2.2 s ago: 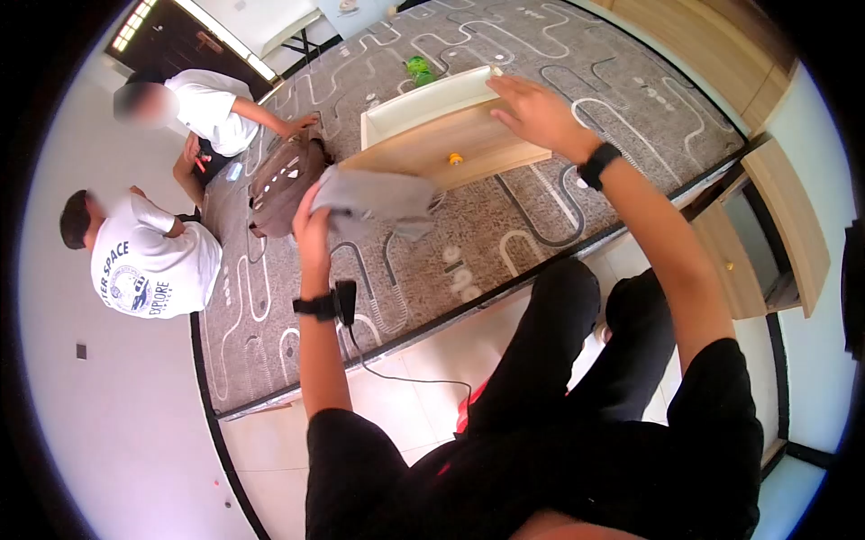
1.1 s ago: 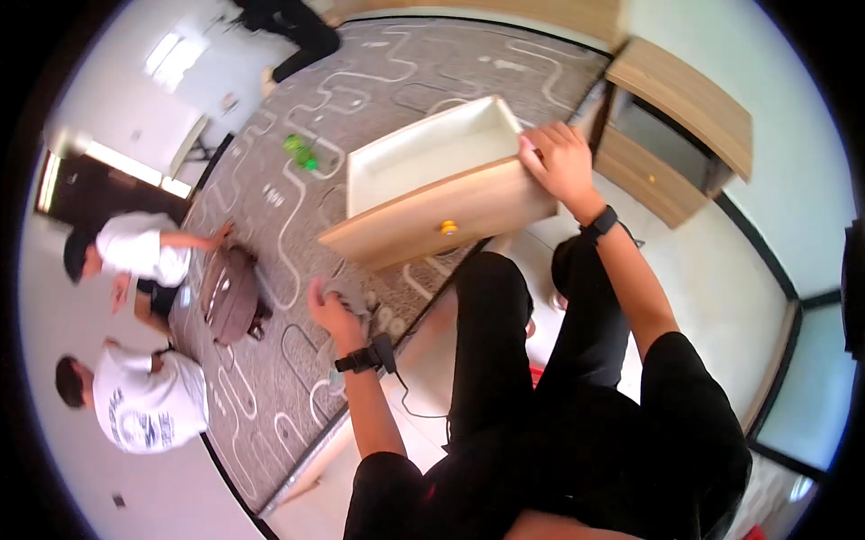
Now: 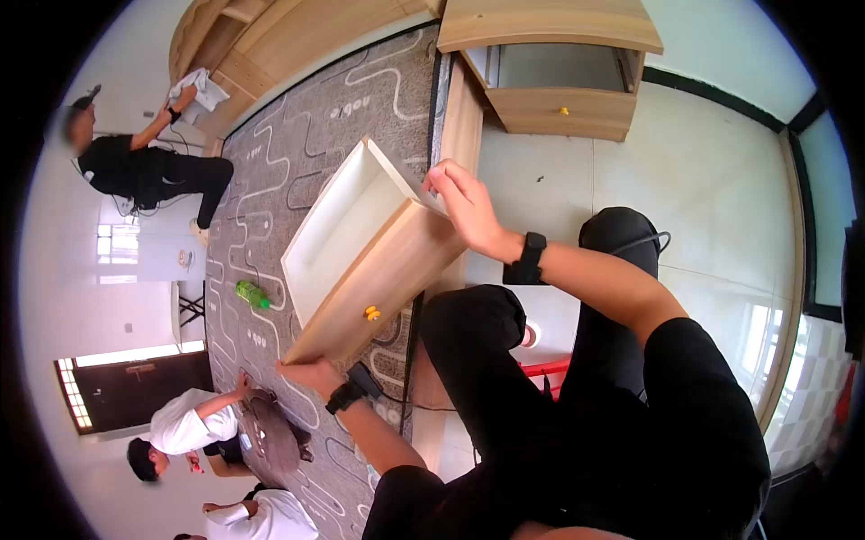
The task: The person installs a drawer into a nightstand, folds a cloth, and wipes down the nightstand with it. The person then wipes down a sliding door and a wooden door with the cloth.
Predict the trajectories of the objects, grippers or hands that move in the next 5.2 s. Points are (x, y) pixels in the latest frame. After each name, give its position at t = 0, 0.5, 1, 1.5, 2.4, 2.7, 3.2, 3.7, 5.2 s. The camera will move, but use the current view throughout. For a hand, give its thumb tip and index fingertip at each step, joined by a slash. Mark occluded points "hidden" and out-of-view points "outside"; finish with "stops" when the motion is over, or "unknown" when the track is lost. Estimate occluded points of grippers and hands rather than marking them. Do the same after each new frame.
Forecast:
wooden drawer with yellow knob: (362, 256) (370, 250) (524, 114) (531, 127) (557, 112) (551, 111) (551, 108) (551, 111) (566, 89)
left hand: (290, 341)/(280, 340) (308, 326)/(284, 333) (347, 175)/(367, 161) (377, 152)/(394, 148) (415, 123)/(432, 121) (421, 113)/(436, 114) (423, 113)/(438, 112) (432, 120)/(445, 122) (492, 86)/(490, 89)
right hand: (438, 169)/(430, 187) (461, 134)/(454, 139) (690, 122)/(675, 116) (690, 150)/(684, 159) (698, 139)/(688, 145) (687, 144)/(678, 151) (687, 140)/(677, 150) (675, 146)/(669, 162) (647, 72)/(604, 72)

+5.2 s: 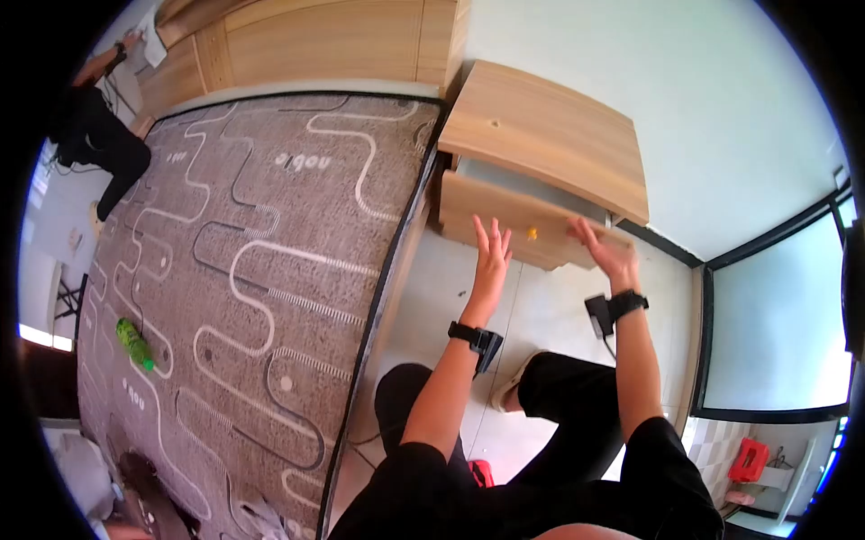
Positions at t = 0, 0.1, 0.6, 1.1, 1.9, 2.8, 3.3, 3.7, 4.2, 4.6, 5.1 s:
gray cloth: (264, 520) (264, 520) (264, 520) (279, 525) (211, 482) (263, 536) (303, 491) (235, 439) (199, 429) (179, 465) (276, 511)
left hand: (488, 222)/(473, 213) (482, 230)/(467, 218) (317, 493)/(280, 459) outside outside (292, 517)/(252, 527) outside/(261, 533) outside (237, 488)/(229, 486) outside outside
right hand: (620, 231)/(580, 220) (619, 223)/(577, 214) (367, 265)/(323, 272) outside (141, 435)/(145, 417) outside outside/(233, 514) (144, 468)/(111, 417) unknown

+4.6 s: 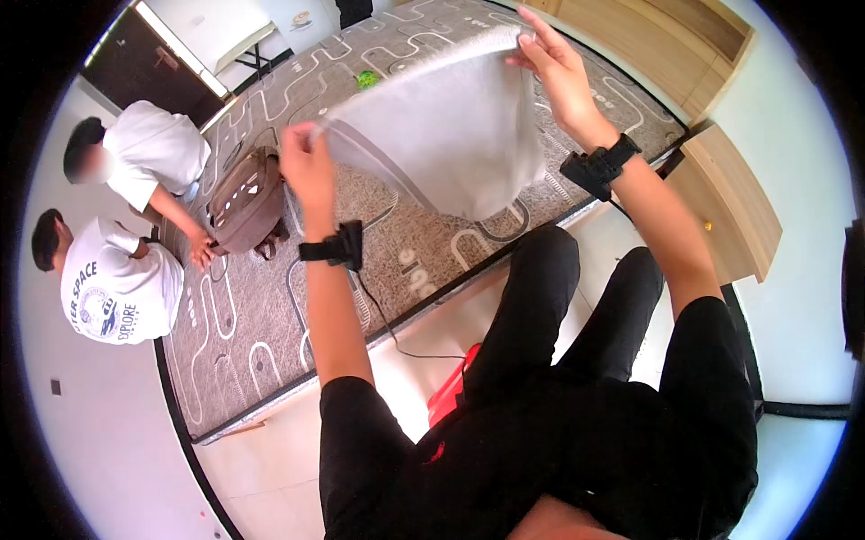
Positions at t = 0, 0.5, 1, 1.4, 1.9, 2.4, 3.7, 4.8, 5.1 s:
gray cloth: (439, 132) (421, 245) (408, 212) (404, 219) (410, 213) (396, 161) (408, 249) (512, 194) (570, 107)
left hand: (305, 124)/(299, 120) (390, 335)/(399, 326) (387, 272)/(362, 247) (362, 280)/(355, 267) (312, 272)/(308, 253) (276, 227)/(271, 215) (398, 284)/(394, 270) (500, 199)/(490, 180) (547, 124)/(512, 79)
right hand: (528, 35)/(515, 16) (539, 235)/(535, 237) (487, 220)/(481, 200) (481, 223)/(475, 209) (503, 161)/(497, 154) (503, 115)/(499, 107) (424, 266)/(423, 263) (514, 212)/(514, 201) (582, 141)/(587, 128)

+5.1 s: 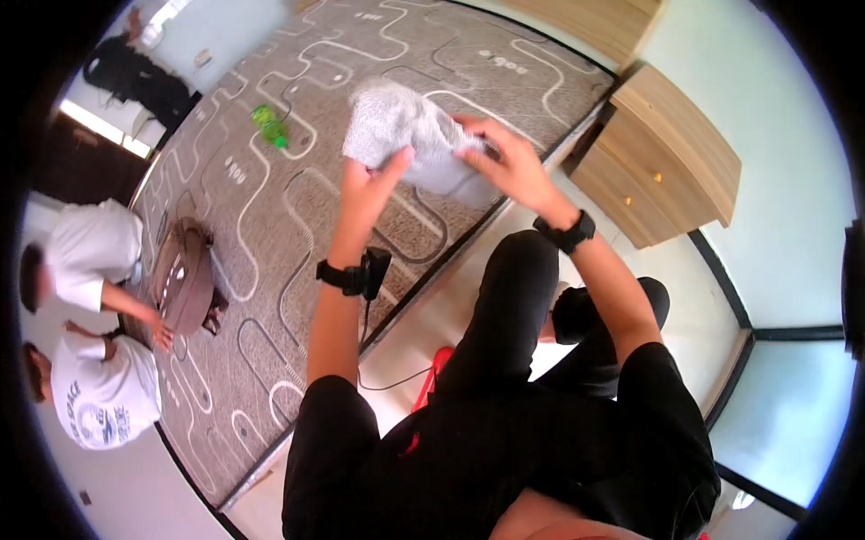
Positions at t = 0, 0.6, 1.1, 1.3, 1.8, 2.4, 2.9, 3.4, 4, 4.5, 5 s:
gray cloth: (412, 135) (482, 155) (477, 154) (482, 162) (485, 158) (490, 167) (534, 243) (479, 281) (500, 252) (584, 225) (517, 187)
left hand: (411, 147)/(360, 103) (465, 187)/(462, 167) (460, 192)/(459, 173) (462, 193)/(463, 171) (463, 187)/(462, 168) (483, 212)/(467, 187) (523, 247)/(519, 208) (470, 276)/(453, 270) (494, 240)/(479, 231) (576, 212)/(573, 182) (469, 209)/(473, 190)
right hand: (462, 149)/(466, 129) (495, 187)/(502, 168) (491, 181)/(500, 173) (492, 185)/(500, 176) (492, 183)/(498, 175) (499, 188)/(502, 176) (545, 232)/(533, 221) (600, 78)/(594, 78) (595, 144)/(595, 142) (576, 210)/(563, 192) (547, 135)/(529, 131)

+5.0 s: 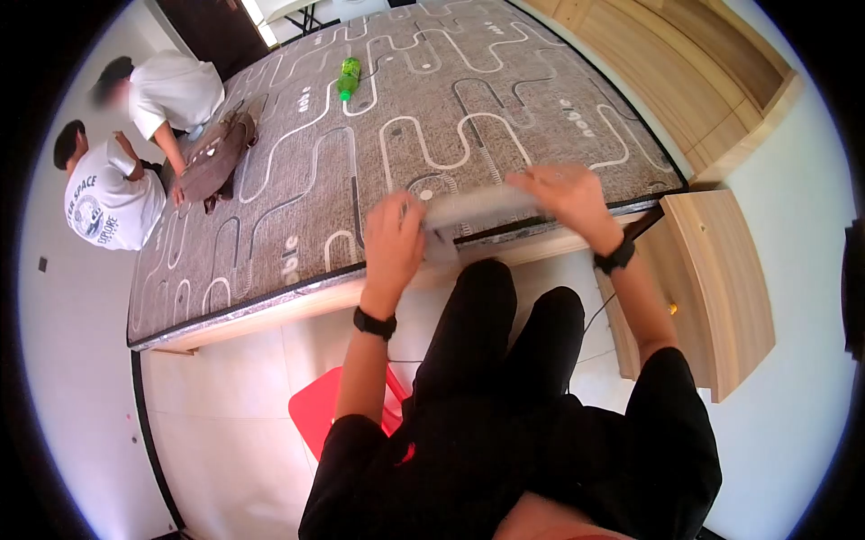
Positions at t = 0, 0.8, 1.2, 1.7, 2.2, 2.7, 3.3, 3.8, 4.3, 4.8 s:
gray cloth: (466, 213) (450, 209) (461, 214) (452, 207) (457, 207) (462, 211) (438, 145) (451, 230) (554, 249) (711, 318)
left hand: (409, 209)/(416, 191) (422, 221)/(413, 200) (395, 247)/(391, 237) (396, 217)/(388, 211) (395, 221)/(388, 210) (396, 218)/(391, 202) (331, 166)/(324, 154) (410, 246)/(400, 224) (522, 231)/(543, 217) (716, 362)/(731, 338)
right hand: (537, 181)/(510, 163) (484, 205)/(477, 182) (545, 198)/(542, 189) (512, 191)/(516, 177) (522, 185)/(526, 172) (536, 191)/(537, 180) (557, 138)/(547, 119) (485, 230)/(492, 203) (606, 276)/(612, 252) (722, 360)/(737, 358)

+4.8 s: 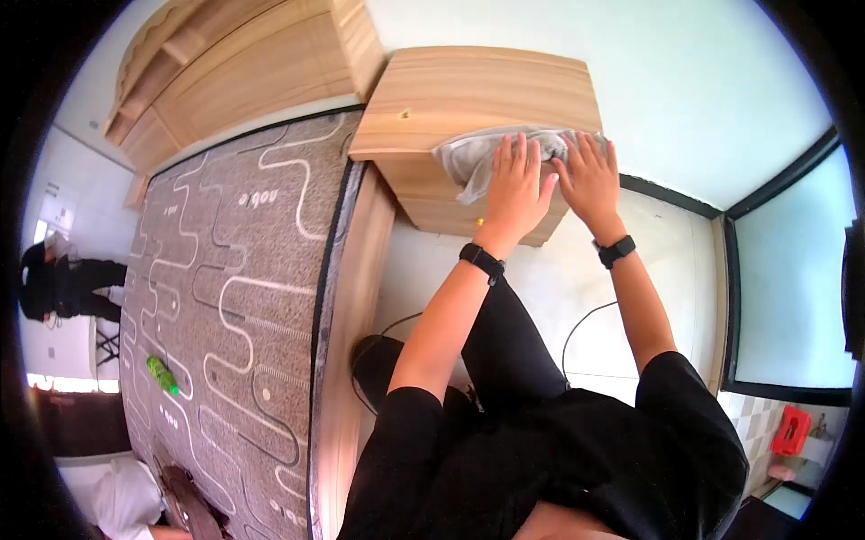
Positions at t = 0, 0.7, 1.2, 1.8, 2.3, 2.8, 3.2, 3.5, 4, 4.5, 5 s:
gray cloth: (493, 155) (503, 126) (505, 119) (490, 121) (487, 145) (487, 217) (485, 222) (484, 252) (478, 226) (472, 235) (492, 238)
wooden drawer with yellow knob: (453, 220) (453, 220) (453, 220) (453, 220) (453, 220) (453, 220) (479, 213) (471, 228) stops
left hand: (549, 170)/(530, 137) (518, 131)/(507, 106) (511, 128)/(504, 102) (483, 123)/(478, 118) (475, 155)/(481, 143) (465, 222)/(458, 221) (462, 220)/(477, 211) (462, 243)/(475, 236) (472, 223)/(464, 213) (461, 232)/(452, 238) (487, 239)/(483, 239)
right hand: (553, 156)/(562, 132) (524, 130)/(533, 103) (518, 132)/(525, 103) (519, 122)/(525, 102) (534, 161)/(521, 142) (497, 226)/(482, 215) (491, 237)/(481, 226) (502, 262)/(490, 255) (512, 241)/(511, 229) (494, 258)/(491, 232) (503, 257)/(506, 235)

